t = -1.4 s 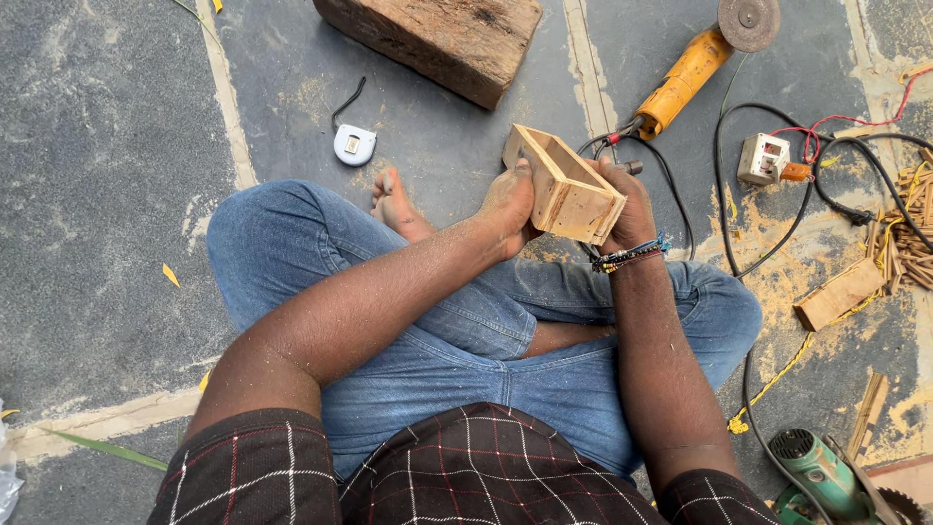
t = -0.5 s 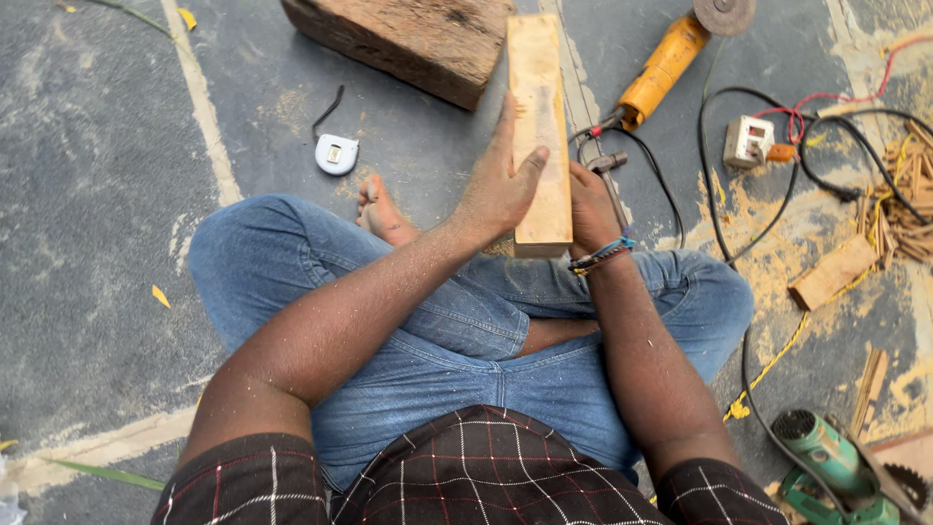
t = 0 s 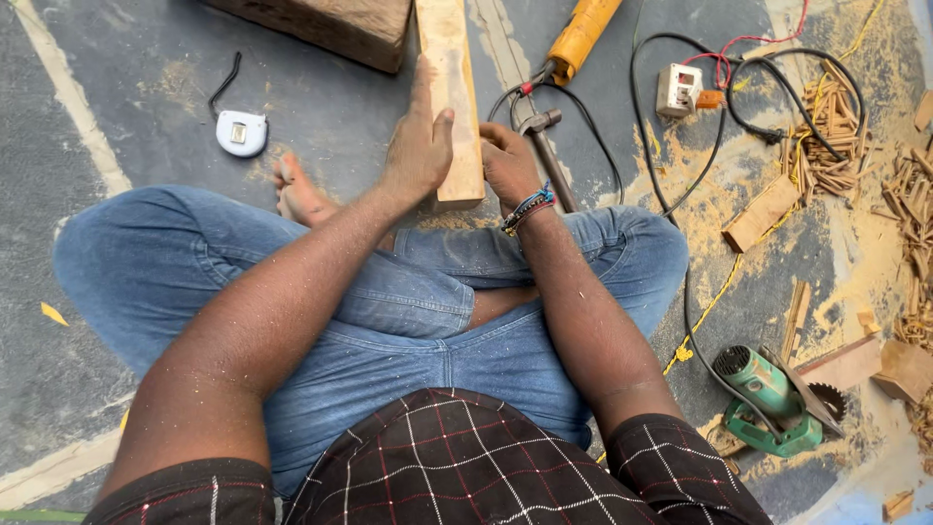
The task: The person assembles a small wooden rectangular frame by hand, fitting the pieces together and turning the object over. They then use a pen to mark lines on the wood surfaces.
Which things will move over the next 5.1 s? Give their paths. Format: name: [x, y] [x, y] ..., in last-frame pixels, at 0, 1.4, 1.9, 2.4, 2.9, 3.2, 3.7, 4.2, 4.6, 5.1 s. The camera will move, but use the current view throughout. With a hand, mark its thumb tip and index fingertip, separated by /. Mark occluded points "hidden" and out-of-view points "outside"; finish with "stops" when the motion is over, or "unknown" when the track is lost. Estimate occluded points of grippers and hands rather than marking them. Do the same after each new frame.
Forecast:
small wooden box frame: [449, 90] [460, 74] [443, 56] [439, 24] [414, 107] [397, 92] [389, 103] [393, 109] [396, 111] [381, 101]
silver pen: hidden hidden [590, 353] [566, 262] [529, 124] [496, 1] [449, 5] [467, 4] outside outside
left hand: [448, 114]/[414, 57] [461, 112]/[434, 65] [441, 114]/[410, 89] [412, 79]/[388, 48] [410, 80]/[379, 69] [393, 49]/[387, 60] [387, 54]/[376, 66] [391, 58]/[378, 67] [395, 62]/[379, 68] [378, 53]/[362, 59]
right hand: [473, 141]/[464, 133] [669, 206]/[673, 191] [686, 307]/[686, 303] [576, 331]/[583, 324] [767, 135]/[757, 136] [484, 2]/[460, 19] [451, 30]/[459, 35] [446, 14]/[449, 10] [435, 15]/[446, 9] [414, 6]/outside

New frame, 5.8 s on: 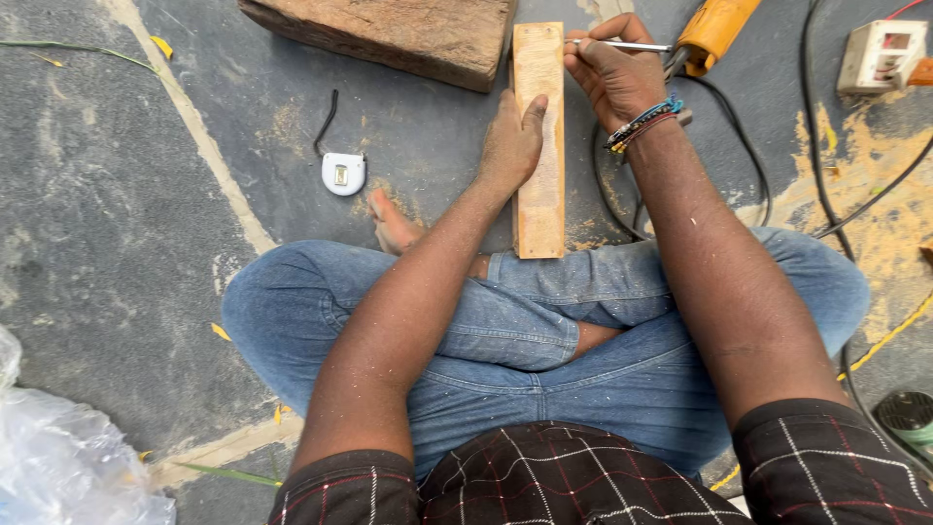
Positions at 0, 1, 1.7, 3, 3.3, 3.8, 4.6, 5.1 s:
small wooden box frame: [539, 140] [540, 142] [541, 140] [542, 141] [539, 118] [545, 130] [530, 93] [501, 79]
silver pen: [618, 45] [621, 53] [631, 36] [673, 31] [671, 35] [688, 24] [653, 42] [606, 80]
left hand: [541, 98]/[524, 98] [538, 98]/[523, 96] [540, 98]/[527, 103] [550, 99]/[532, 89] [549, 77]/[524, 67] [558, 91]/[532, 77] [536, 56]/[509, 38] [487, 15]/[469, 6]
right hand: [582, 40]/[595, 36] [583, 56]/[593, 45] [592, 35]/[603, 27] [611, 26]/[627, 23] [610, 29]/[624, 27] [631, 15]/[646, 9] [595, 38]/[609, 36] [557, 85]/[570, 74]

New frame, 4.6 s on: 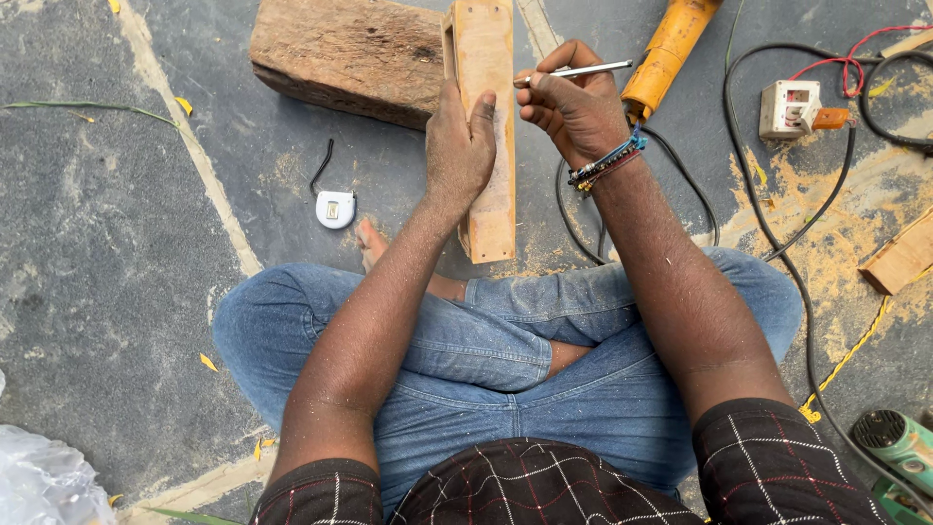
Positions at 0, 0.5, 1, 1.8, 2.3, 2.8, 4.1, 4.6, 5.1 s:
small wooden box frame: [485, 124] [459, 112] [450, 109] [406, 99] [404, 102] [406, 104] [427, 107] [431, 106] [454, 115]
silver pen: [574, 71] [546, 101] [537, 115] [508, 137] [506, 144] [506, 145] [514, 131] [515, 130] [533, 107]
left hand: [487, 92]/[465, 79] [443, 59]/[429, 53] [423, 47]/[398, 32] [341, 33]/[348, 49] [341, 40]/[351, 61] [345, 48]/[358, 65] [370, 47]/[378, 58] [382, 38]/[378, 44] [429, 48]/[405, 37]
right hand: [534, 75]/[546, 73] [506, 115]/[516, 105] [501, 129]/[509, 119] [474, 157]/[481, 149] [473, 168]/[478, 158] [472, 168]/[481, 160] [478, 151]/[487, 142] [480, 147]/[489, 141] [495, 122]/[506, 116]

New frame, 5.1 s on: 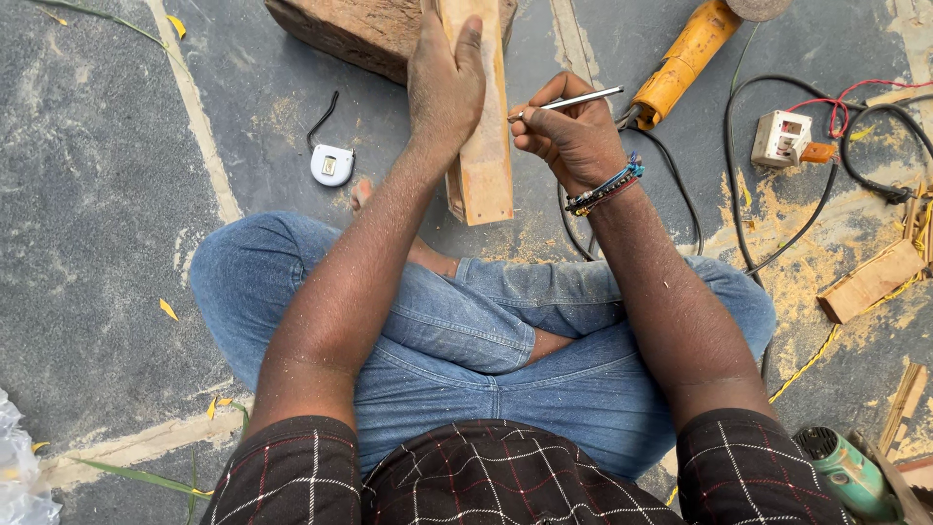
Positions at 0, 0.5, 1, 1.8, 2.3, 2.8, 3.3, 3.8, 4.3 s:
small wooden box frame: [480, 96] [501, 110] [522, 123] [525, 132] [521, 120] [500, 129] [478, 138] [487, 132] [489, 131]
silver pen: [567, 102] [604, 82] [648, 62] [670, 52] [657, 58] [588, 117] [587, 93] [554, 132] [548, 146]
left hand: [471, 22]/[445, 7] [515, 73]/[477, 40] [539, 104]/[503, 74] [544, 124]/[512, 99] [534, 105]/[498, 68] unknown
right hand: [527, 110]/[539, 105] [560, 82]/[575, 80] [603, 56]/[617, 57] [630, 48]/[643, 39] [612, 51]/[616, 44] [544, 125]/[558, 117] [565, 91]/[539, 96] [531, 123]/[501, 125] [510, 141]/[480, 131]

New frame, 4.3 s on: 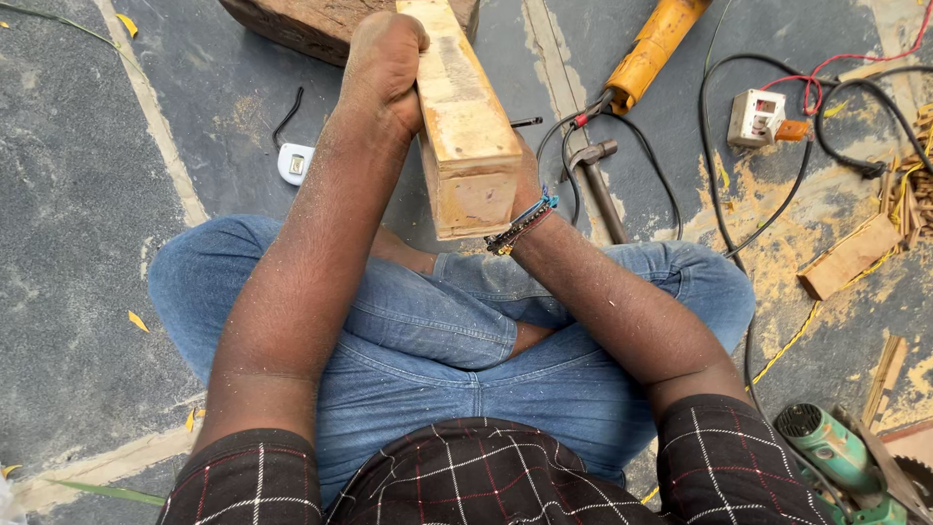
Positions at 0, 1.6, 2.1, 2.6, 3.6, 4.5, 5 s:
small wooden box frame: [461, 111] [462, 99] [474, 106] [480, 106] [466, 103] [469, 103] [467, 120]
silver pen: [522, 122] [531, 109] [541, 105] [551, 103] [537, 104] [538, 101] [533, 107]
left hand: [421, 38]/[438, 29] outside outside/[422, 0] outside [418, 7]/[425, 8] [419, 16]/[432, 11] unknown
right hand: [483, 121]/[452, 113] [484, 104]/[458, 87] [467, 142]/[466, 122] [472, 137]/[472, 114] [491, 108]/[472, 109] [492, 103]/[468, 112] [482, 109]/[461, 104]

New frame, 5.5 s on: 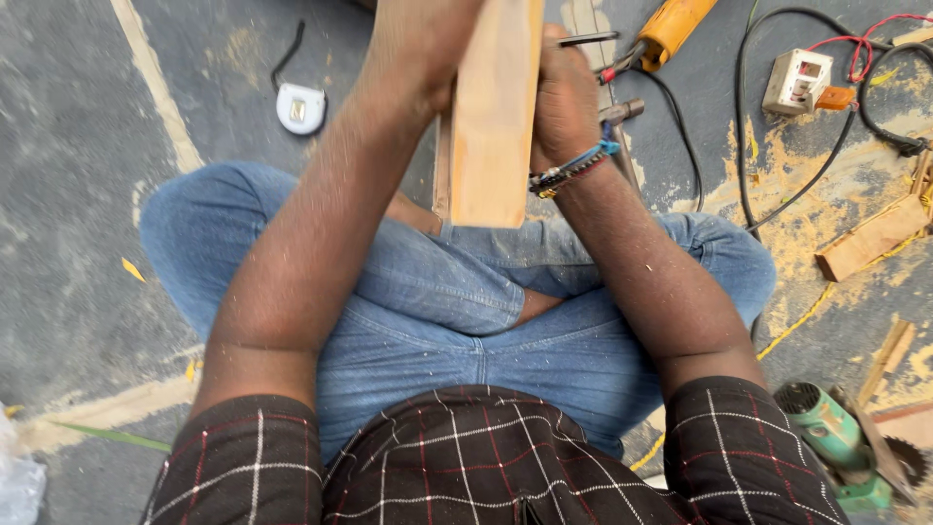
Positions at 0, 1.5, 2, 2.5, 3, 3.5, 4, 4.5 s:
small wooden box frame: [491, 102] [566, 0] [550, 2] outside outside stops
silver pen: [583, 39] [627, 49] [639, 34] [616, 44] [614, 43] [616, 44] [619, 44] [644, 72]
left hand: outside [568, 99]/[541, 81] [563, 77]/[538, 75] [529, 49]/[506, 60] [529, 46]/[504, 58] stops
right hand: [536, 32]/[505, 37] [602, 20]/[581, 9] [592, 14]/[568, 0] [569, 23]/outside [566, 22]/[539, 0] [569, 19]/outside [570, 20]/outside [637, 2]/[545, 10]

